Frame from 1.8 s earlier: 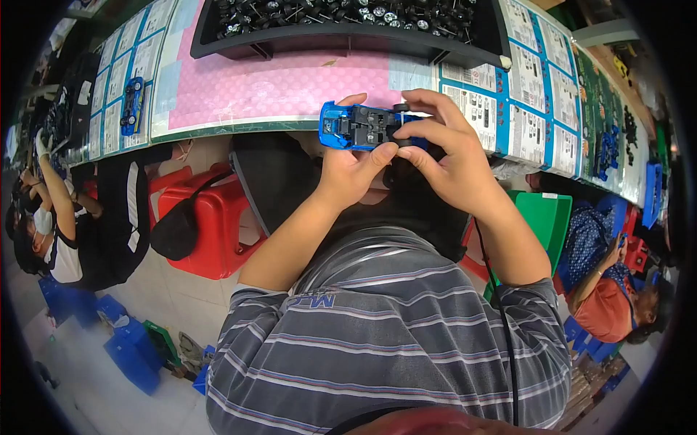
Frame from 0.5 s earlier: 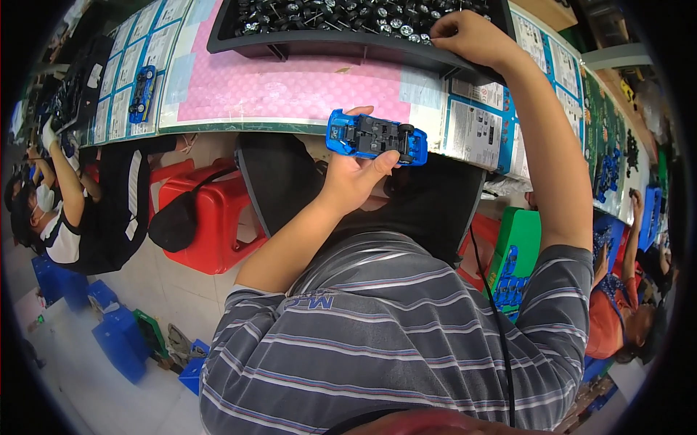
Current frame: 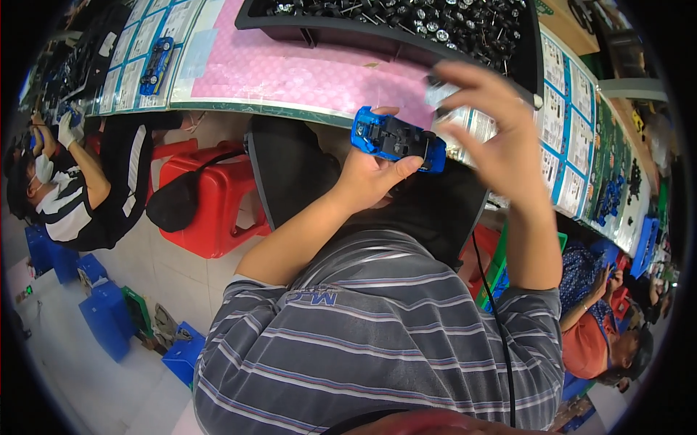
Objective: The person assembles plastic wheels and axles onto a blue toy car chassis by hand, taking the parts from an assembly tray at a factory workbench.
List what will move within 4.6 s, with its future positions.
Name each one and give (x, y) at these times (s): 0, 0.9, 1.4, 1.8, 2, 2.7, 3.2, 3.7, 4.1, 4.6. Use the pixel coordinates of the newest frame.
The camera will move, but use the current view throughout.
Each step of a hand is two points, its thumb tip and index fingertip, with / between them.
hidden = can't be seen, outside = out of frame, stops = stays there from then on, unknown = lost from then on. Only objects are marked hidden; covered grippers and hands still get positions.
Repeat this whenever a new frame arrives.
blue toy car chassis: (397, 140) (352, 140) (195, 65) (185, 59) (180, 60) (174, 57) stops
blue toy car chassis: hidden hidden hidden hidden hidden (595, 190) (429, 147) (386, 155) (400, 151) (414, 161)
axle with two black wheels: (426, 150) (384, 159) (209, 79) (184, 74) (177, 75) hidden hidden hidden hidden hidden
axle with two black wheels: (438, 96) (338, 120) (190, 51) (193, 43) (186, 44) hidden hidden hidden hidden hidden
left hand: (422, 161)/(400, 110) (368, 154)/(348, 110) (194, 62)/(189, 61) (193, 67)/(172, 71) (193, 77)/(166, 79) (216, 107)/(209, 100) (439, 161)/(441, 136) (393, 163)/(392, 130) (407, 158)/(408, 131) (420, 168)/(422, 143)
right hand: (449, 120)/(455, 97) (424, 149)/(432, 123) (522, 118)/(525, 115) (524, 120)/(526, 118) (521, 118)/(524, 117) (594, 198)/(614, 195) (514, 135)/(531, 108) (496, 49)/(492, 43) (531, 47)/(530, 34) (526, 47)/(522, 31)

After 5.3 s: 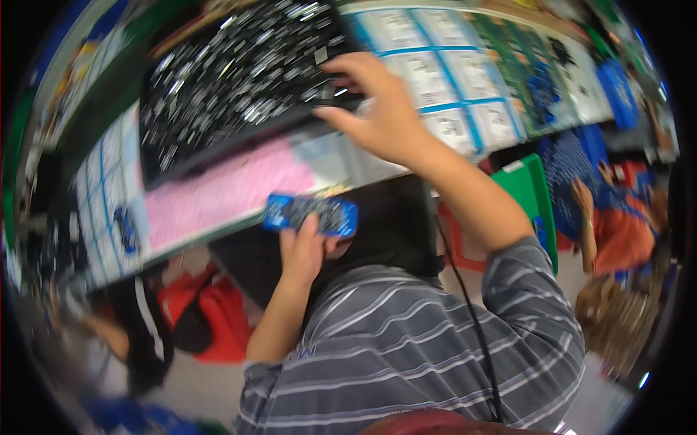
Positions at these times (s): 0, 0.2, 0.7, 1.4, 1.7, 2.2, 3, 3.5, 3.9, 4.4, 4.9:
blue toy car chassis: (311, 215) (308, 198) (301, 209) (291, 209) (297, 207) (297, 202) (306, 210) (308, 207) (267, 177) (259, 180) (259, 180)
axle with two black wheels: (332, 89) (336, 186) (326, 209) (320, 207) (325, 205) hidden hidden hidden (293, 173) (280, 181) (280, 181)
axle with two black wheels: hidden hidden hidden hidden hidden (272, 198) (274, 220) (279, 219) (295, 180) (298, 214) (308, 237)
left hand: (312, 214)/(316, 198) (307, 197)/(315, 186) (304, 208)/(308, 197) (290, 209)/(301, 199) (297, 206)/(306, 196) (312, 209)/(311, 196) (325, 226)/(320, 212) (327, 226)/(321, 210) (282, 180)/(253, 162) (311, 226)/(299, 202) (293, 246)/(279, 217)
right hand: (330, 112)/(334, 71) (341, 208)/(332, 165) (333, 230)/(318, 190) (321, 162)/(316, 126) (321, 91)/(329, 84) (288, 213)/(281, 200) (304, 235)/(288, 200) (290, 232)/(275, 198) (297, 198)/(298, 161) (305, 226)/(296, 191) (312, 224)/(303, 212)

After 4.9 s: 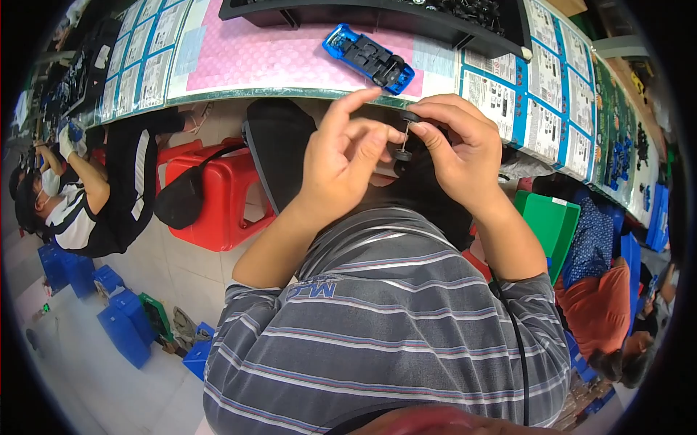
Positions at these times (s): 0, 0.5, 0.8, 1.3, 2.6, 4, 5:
blue toy car chassis: (368, 59) (368, 59) (368, 59) (368, 59) (368, 59) (363, 30) (378, 73)
axle with two black wheels: (405, 136) (409, 177) (406, 178) (402, 180) (388, 172) hidden hidden
left hand: (390, 135)/(385, 99) (402, 163)/(404, 144) (403, 165)/(405, 151) (401, 168)/(402, 150) (387, 160)/(384, 145) (353, 133)/(352, 130) (355, 98)/(361, 69)
right hand: (417, 125)/(416, 108) (419, 156)/(408, 146) (417, 163)/(413, 149) (411, 167)/(411, 160) (394, 157)/(395, 145) (346, 37)/(368, 7) (339, 75)/(370, 41)

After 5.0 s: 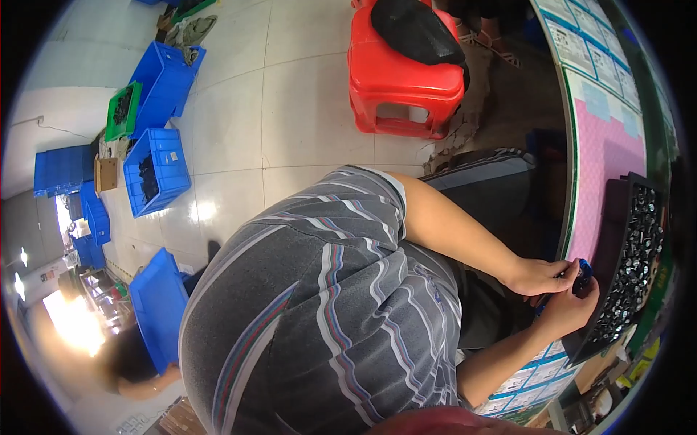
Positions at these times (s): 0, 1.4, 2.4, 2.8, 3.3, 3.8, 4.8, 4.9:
blue toy car chassis: (573, 283) (555, 283) (566, 276) (569, 271) (607, 124) (591, 48) (600, 50) (600, 50)
axle with two black wheels: hidden hidden (548, 291) (551, 286) (585, 129) (572, 46) hidden hidden
axle with two black wheels: hidden (564, 268) (569, 253) (572, 247) (593, 87) (584, 33) hidden hidden
left hand: (573, 283)/(572, 263) (555, 287)/(556, 262) (555, 275)/(561, 257) (561, 268)/(565, 248) (589, 109)/(591, 97) (580, 37)/(576, 34) (552, 69)/(551, 39) (549, 84)/(547, 56)
right hand: (580, 260)/(591, 277) (545, 289)/(570, 288) (532, 287)/(562, 298) (533, 287)/(564, 299) (558, 322)/(557, 328) (556, 323)/(557, 329) (543, 325)/(548, 328) (531, 350)/(536, 353)

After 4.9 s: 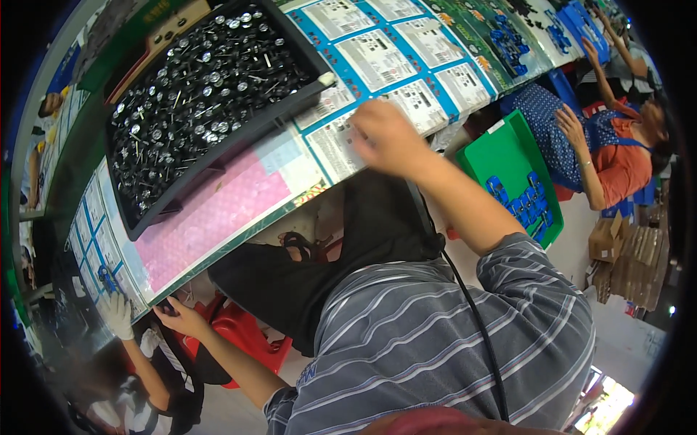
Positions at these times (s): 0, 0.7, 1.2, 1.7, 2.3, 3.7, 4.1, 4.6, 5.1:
blue toy car chassis: hidden (499, 51) (296, 222) (280, 228) (287, 228) (297, 218) (289, 224) (285, 235) (233, 244)
axle with two black wheels: hidden hidden hidden (275, 84) (302, 220) hidden hidden hidden (255, 237)
axle with two black wheels: hidden hidden hidden hidden hidden (268, 247) (262, 251) (267, 246) (211, 251)
left hand: (169, 296)/(155, 302) (279, 232)/(268, 222) (304, 221)/(303, 204) (288, 231)/(270, 210) (295, 232)/(273, 212) (319, 237)/(297, 220) (311, 236)/(283, 218) (309, 241)/(290, 226) (232, 251)/(227, 239)
right hand: (364, 132)/(364, 119) (494, 66)/(508, 57) (289, 109)/(281, 90) (284, 92)/(283, 78) (318, 234)/(286, 200) (287, 259)/(262, 230) (282, 265)/(253, 241) (292, 250)/(277, 243) (309, 147)/(310, 142)

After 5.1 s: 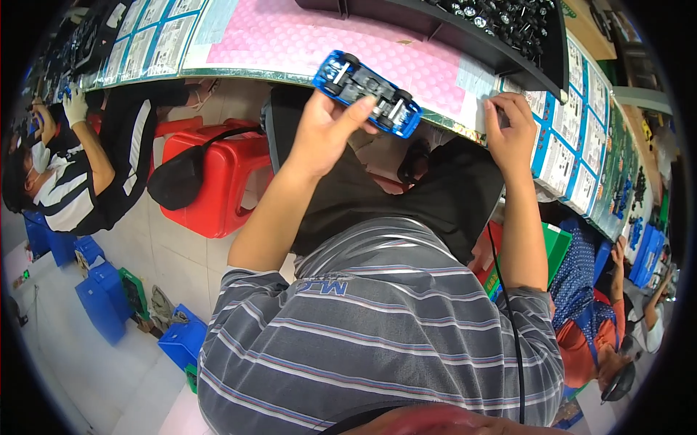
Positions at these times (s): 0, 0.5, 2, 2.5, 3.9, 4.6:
blue toy car chassis: (368, 94) (225, 39) (237, 46) (237, 46) (237, 46) (241, 35)
axle with two black wheels: (395, 110) (247, 53) (235, 63) (235, 63) hidden hidden
axle with two black wheels: (342, 76) (207, 29) (356, 108) (413, 225) (233, 22) (242, 24)
left hand: (370, 98)/(367, 84) (217, 38)/(218, 29) (340, 95)/(333, 77) (411, 207)/(404, 190) (252, 17)/(217, 22) (262, 31)/(220, 29)
right hand: (493, 104)/(496, 102) (496, 107)/(499, 106) (456, 131)/(464, 112) (415, 207)/(423, 191) (460, 97)/(464, 96) (461, 101)/(464, 98)

